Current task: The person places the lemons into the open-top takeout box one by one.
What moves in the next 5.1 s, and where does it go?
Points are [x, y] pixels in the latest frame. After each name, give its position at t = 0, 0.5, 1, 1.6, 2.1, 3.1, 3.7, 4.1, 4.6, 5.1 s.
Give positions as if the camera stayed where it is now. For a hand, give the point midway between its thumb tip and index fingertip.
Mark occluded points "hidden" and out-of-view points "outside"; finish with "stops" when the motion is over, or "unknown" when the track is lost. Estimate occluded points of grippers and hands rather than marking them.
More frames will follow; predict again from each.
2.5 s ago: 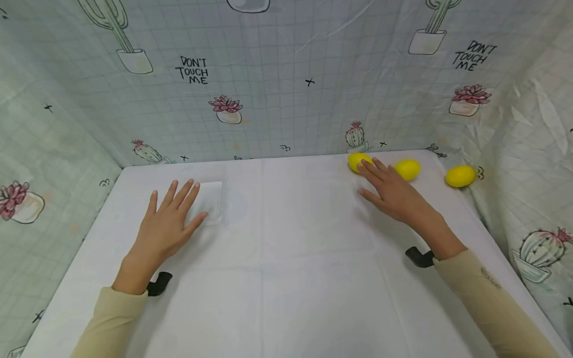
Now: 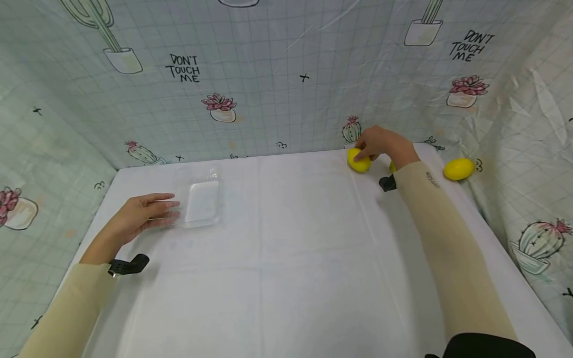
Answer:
yellow lemon: [359, 160] [358, 160] [357, 163] [351, 161] [339, 163] [302, 175] [274, 174] [257, 172] [231, 168] [209, 165]
right hand: [354, 155] [355, 156] [351, 163] [346, 163] [334, 167] [297, 176] [268, 176] [250, 174] [224, 170] [201, 166]

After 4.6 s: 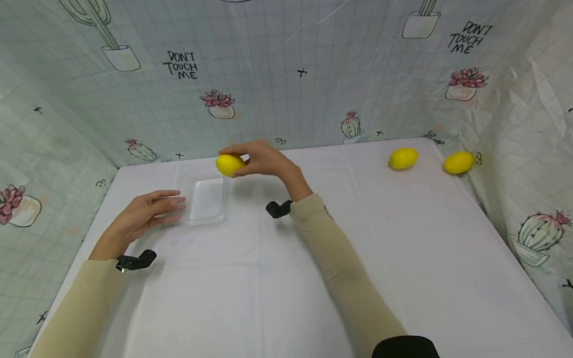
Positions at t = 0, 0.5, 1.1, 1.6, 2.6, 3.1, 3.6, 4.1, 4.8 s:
yellow lemon: [230, 164] [207, 162] [198, 167] [196, 171] [204, 188] stops
right hand: [223, 167] [200, 163] [189, 166] [187, 170] [250, 158] [307, 161] [347, 169] [382, 176] [432, 165]

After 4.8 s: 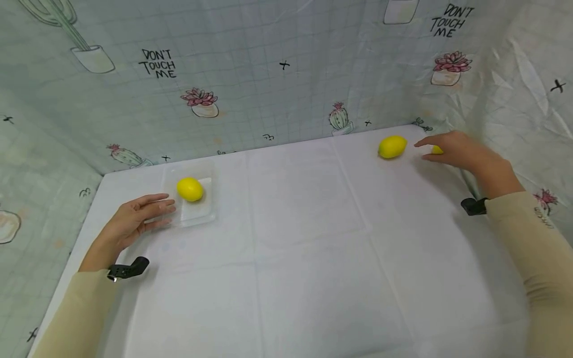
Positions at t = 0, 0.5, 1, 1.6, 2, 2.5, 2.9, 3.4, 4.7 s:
yellow lemon: [440, 150] [444, 149] [443, 149] [438, 150] [425, 140] [390, 142] [377, 141] [380, 138] [362, 143]
right hand: [420, 154] [438, 150] [440, 151] [433, 152] [415, 142] [386, 143] [371, 142] [373, 140] [356, 145]

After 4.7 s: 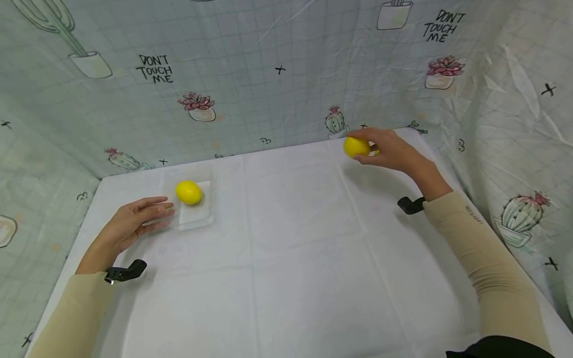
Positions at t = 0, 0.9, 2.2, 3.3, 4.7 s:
yellow lemon: [356, 146] [331, 150] [289, 159] [259, 163] [215, 168]
right hand: [351, 148] [325, 152] [285, 162] [254, 165] [208, 172]

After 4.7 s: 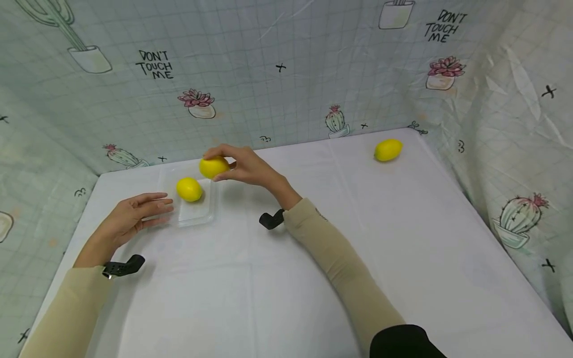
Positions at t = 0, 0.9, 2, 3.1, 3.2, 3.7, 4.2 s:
yellow lemon: [214, 166] [192, 171] [193, 169] [193, 184] stops
right hand: [207, 170] [185, 173] [179, 167] [284, 161] [296, 160] [346, 155] [389, 135]

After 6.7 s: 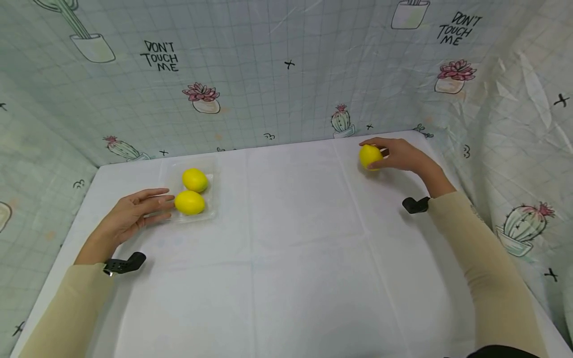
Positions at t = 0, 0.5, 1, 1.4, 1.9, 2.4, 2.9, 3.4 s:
yellow lemon: [371, 157] [363, 153] [362, 151] [360, 149] [358, 147] [358, 145] [353, 145] [347, 143]
right hand: [364, 156] [355, 151] [354, 149] [356, 148] [354, 145] [354, 143] [350, 143] [344, 141]

